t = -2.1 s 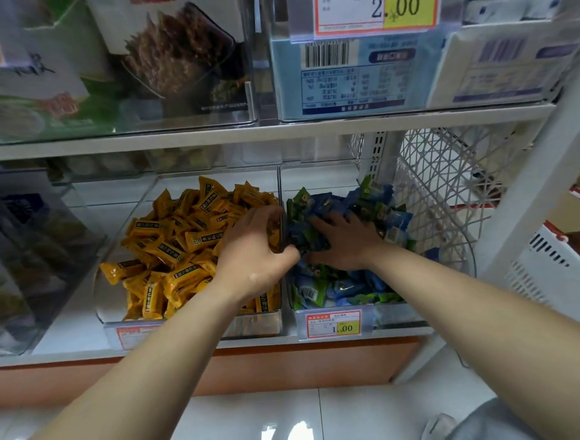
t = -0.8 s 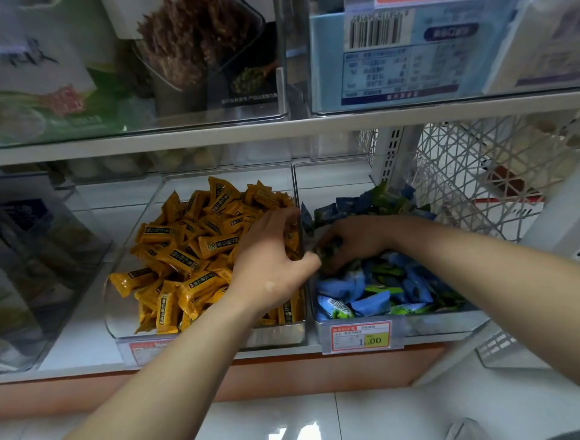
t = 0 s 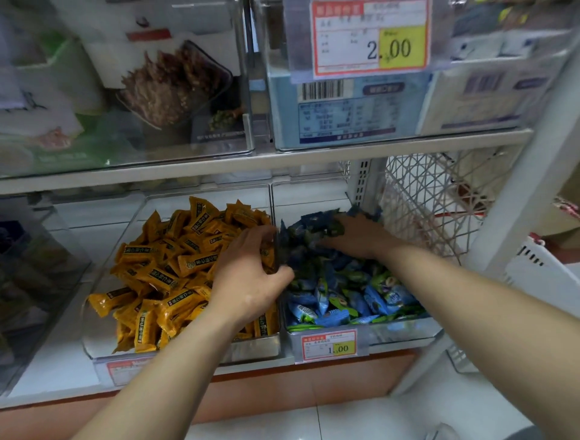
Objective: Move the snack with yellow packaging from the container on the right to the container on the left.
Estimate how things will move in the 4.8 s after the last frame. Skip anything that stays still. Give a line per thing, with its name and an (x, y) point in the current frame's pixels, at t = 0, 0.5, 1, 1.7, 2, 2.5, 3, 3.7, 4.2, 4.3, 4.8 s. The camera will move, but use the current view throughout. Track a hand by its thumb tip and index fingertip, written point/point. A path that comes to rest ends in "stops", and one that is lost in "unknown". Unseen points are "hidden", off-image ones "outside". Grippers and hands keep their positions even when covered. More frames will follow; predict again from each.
yellow snack packets: hidden hidden hidden hidden hidden hidden hidden (515, 303) (515, 303) (515, 303) (499, 305)
pile of blue and green snack packets: (343, 272) (350, 270) (375, 280) (337, 273) (342, 274) (362, 267) (356, 276) (340, 270) (337, 259) stops
left hand: (289, 264)/(277, 227) (309, 244)/(299, 214) (426, 248)/(416, 233) (326, 252)/(327, 237) (375, 250)/(354, 242) (442, 273)/(429, 263) (385, 254)/(377, 260) (377, 254)/(354, 244) (427, 289)/(419, 287) (436, 300)/(419, 294) (408, 321)/(411, 304)
right hand: (313, 241)/(324, 217) (415, 288)/(403, 270) (448, 269)/(484, 245) (455, 275)/(477, 255) (453, 274)/(475, 254) (450, 272)/(473, 253) (450, 277)/(471, 251) (450, 278)/(468, 254) (450, 278)/(473, 251) (450, 278)/(473, 248) (449, 278)/(468, 244)

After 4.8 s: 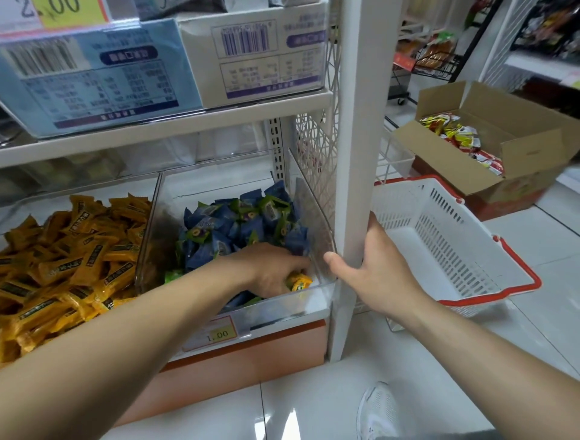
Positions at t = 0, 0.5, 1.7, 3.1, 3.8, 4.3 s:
yellow snack packets: (299, 281) (274, 226) outside hidden hidden hidden
pile of blue and green snack packets: (237, 234) (237, 234) (237, 234) (238, 244) (254, 250) (242, 255)
left hand: (303, 297)/(308, 280) (293, 227)/(287, 213) (175, 210)/(180, 218) (257, 262)/(226, 231) (250, 216)/(222, 216) (232, 191)/(239, 202)
right hand: (323, 252)/(341, 216) (323, 258)/(344, 230) (178, 219)/(162, 208) (254, 265)/(270, 277) (248, 212)/(258, 210) (244, 195)/(240, 214)

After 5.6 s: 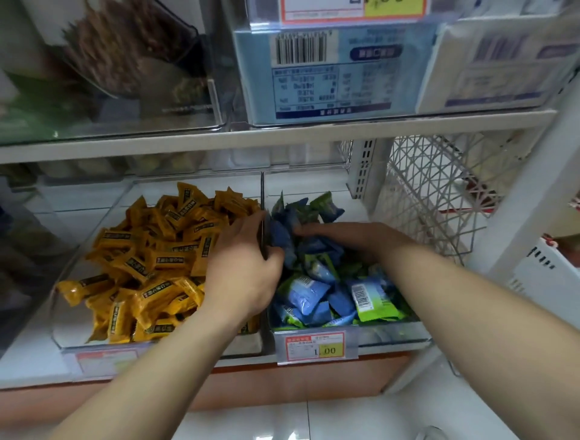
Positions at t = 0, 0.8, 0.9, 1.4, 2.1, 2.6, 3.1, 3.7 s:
pile of blue and green snack packets: (324, 270) (337, 270) (336, 277) (339, 264) (341, 270) (329, 259) (331, 252) (331, 252)
left hand: (274, 244)/(264, 209) (273, 245)/(264, 207) (272, 245)/(263, 206) (271, 249)/(266, 207) (273, 247)/(265, 207) (257, 239)/(253, 213) (178, 245)/(166, 216) (159, 254)/(147, 216)
right hand: (292, 235)/(294, 249) (314, 204)/(307, 203) (286, 254)/(279, 233) (331, 241)/(323, 221) (305, 252)/(303, 222) (309, 273)/(309, 226) (230, 249)/(232, 209) (177, 257)/(179, 218)

